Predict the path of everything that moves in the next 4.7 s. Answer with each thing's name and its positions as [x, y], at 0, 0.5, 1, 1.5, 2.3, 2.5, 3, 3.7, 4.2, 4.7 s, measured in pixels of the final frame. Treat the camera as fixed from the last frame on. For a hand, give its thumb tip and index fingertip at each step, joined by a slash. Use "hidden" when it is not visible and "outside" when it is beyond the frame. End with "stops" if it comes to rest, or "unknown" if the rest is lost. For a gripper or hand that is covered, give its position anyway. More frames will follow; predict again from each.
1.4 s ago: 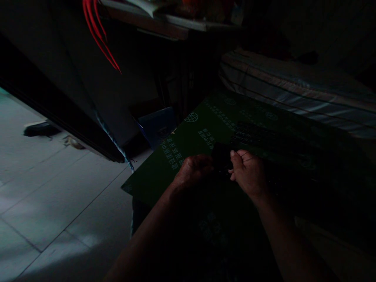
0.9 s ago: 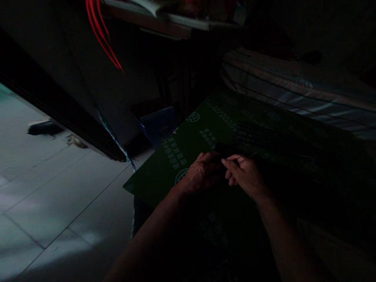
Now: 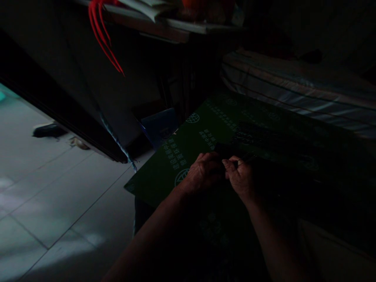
wire keycap puller: [234, 164] [241, 165] [246, 161] [249, 164] [221, 167] [245, 152] [246, 144] [245, 145] [250, 142] [258, 155]
black keycap: hidden hidden hidden hidden [213, 162] [233, 149] [238, 144] [238, 145] [238, 143] hidden
left hand: [220, 176]/[222, 171] [222, 176]/[223, 172] [220, 176]/[220, 174] [216, 168]/[216, 165] [219, 166]/[215, 163] [217, 162]/[214, 161] [217, 163]/[214, 163] [217, 163]/[214, 163] [217, 164]/[215, 163] [220, 171]/[223, 168]
right hand: [223, 161]/[225, 167] [227, 159]/[228, 167] [238, 155]/[234, 166] [251, 154]/[236, 163] [220, 170]/[212, 167] [234, 154]/[231, 150] [239, 147]/[237, 144] [239, 148]/[237, 145] [243, 141]/[242, 141] [260, 144]/[247, 155]

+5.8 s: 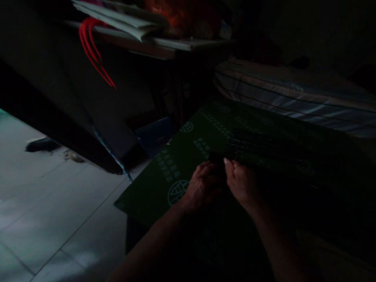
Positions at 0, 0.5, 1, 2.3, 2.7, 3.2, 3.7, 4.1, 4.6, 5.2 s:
wire keycap puller: [233, 168] [233, 174] [233, 178] [235, 178] [242, 175] [235, 182] [231, 184] [244, 174] [254, 152] [251, 154]
black keycap: hidden hidden hidden hidden hidden [218, 171] [220, 176] [231, 170] [245, 152] [243, 154]
left hand: [223, 191]/[225, 183] [228, 199]/[227, 186] [227, 197]/[226, 180] [225, 190]/[224, 178] [224, 189]/[221, 187] [217, 173]/[216, 175] [222, 176]/[219, 180] [222, 175]/[220, 177] [203, 163]/[201, 164] [205, 164]/[203, 166]
right hand: [228, 162]/[228, 173] [224, 176]/[227, 181] [219, 179]/[226, 184] [220, 177]/[225, 184] [229, 170]/[229, 180] [231, 178]/[220, 170] [223, 184]/[216, 181] [235, 173]/[230, 170] [245, 155]/[244, 153] [244, 157]/[243, 154]

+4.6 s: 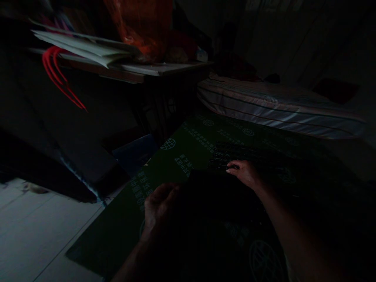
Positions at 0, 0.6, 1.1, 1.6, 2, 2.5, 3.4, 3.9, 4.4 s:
wire keycap puller: [236, 167] [234, 168] [234, 168] [233, 168] [234, 168] [240, 164] [247, 197] [243, 196] [240, 201]
left hand: [180, 187]/[179, 188] [182, 188]/[181, 190] [182, 189]/[181, 190] [183, 188]/[182, 190] [184, 189]/[182, 191] [186, 191]/[185, 190] [221, 219]/[220, 213] [223, 219]/[223, 214] [225, 219]/[223, 213]
right hand: [228, 170]/[227, 168] [227, 172]/[227, 169] [227, 172]/[226, 169] [227, 172]/[226, 169] [227, 172]/[226, 169] [230, 163]/[230, 166] [238, 187]/[238, 200] [231, 188]/[234, 201] [224, 202]/[231, 212]

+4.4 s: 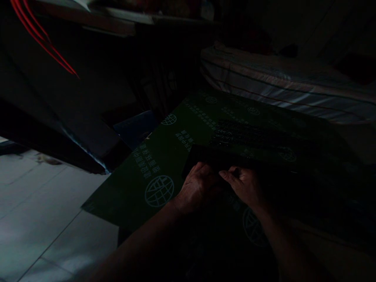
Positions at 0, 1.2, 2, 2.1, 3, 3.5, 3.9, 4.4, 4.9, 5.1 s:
wire keycap puller: [236, 172] [243, 169] [240, 169] [240, 169] [245, 167] [243, 166] [244, 167] [250, 166] [268, 165] [270, 172]
left hand: [221, 188]/[220, 183] [225, 188]/[224, 183] [224, 188]/[223, 182] [224, 188]/[223, 182] [225, 186]/[224, 183] [224, 186]/[224, 184] [225, 185]/[224, 184] [224, 183]/[224, 182] [219, 175]/[219, 174] [217, 173]/[219, 171]
right hand: [221, 172]/[227, 183] [230, 166]/[232, 178] [227, 167]/[232, 179] [227, 167]/[232, 179] [232, 164]/[234, 178] [230, 165]/[233, 178] [233, 163]/[234, 177] [242, 158]/[238, 174] [258, 155]/[246, 154] [251, 161]/[244, 154]

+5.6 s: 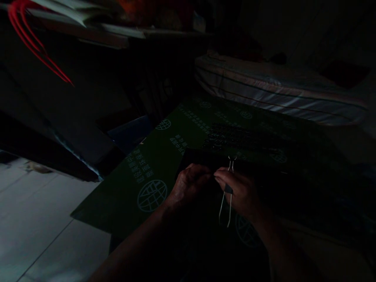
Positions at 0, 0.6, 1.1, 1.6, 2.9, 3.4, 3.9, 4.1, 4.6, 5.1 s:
wire keycap puller: [229, 187] [232, 177] [245, 154] [245, 153] [244, 153] [244, 153] [244, 152] [245, 153] [253, 154] [282, 166]
black keycap: [213, 174] [222, 170] [237, 151] [238, 152] [237, 152] [237, 152] [237, 152] [238, 152] [238, 152] hidden
right hand: [220, 182]/[211, 176] [227, 173]/[220, 170] [240, 155]/[236, 152] [241, 156]/[237, 152] [239, 155]/[237, 152] [239, 155]/[236, 152] [239, 155]/[237, 152] [240, 155]/[237, 151] [244, 153]/[242, 149] [267, 157]/[259, 160]

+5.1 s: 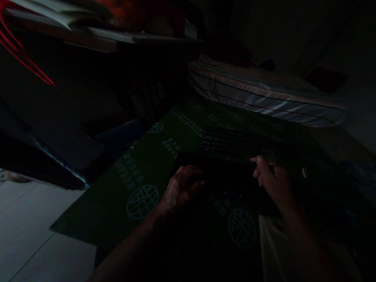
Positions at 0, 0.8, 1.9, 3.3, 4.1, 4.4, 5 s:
wire keycap puller: [271, 168] [255, 188] [246, 187] [252, 191] [263, 187] [249, 199] [237, 195]
left hand: [203, 182]/[204, 174] [203, 184]/[205, 177] [237, 197]/[237, 189] [234, 195]/[235, 190] [229, 186]/[231, 186] [226, 183]/[230, 184] [228, 177]/[226, 174]
right hand: [258, 159]/[250, 162] [240, 185]/[240, 190] [233, 184]/[235, 192] [237, 185]/[242, 198] [254, 179]/[247, 173] [238, 189]/[232, 187] [233, 189]/[226, 184]

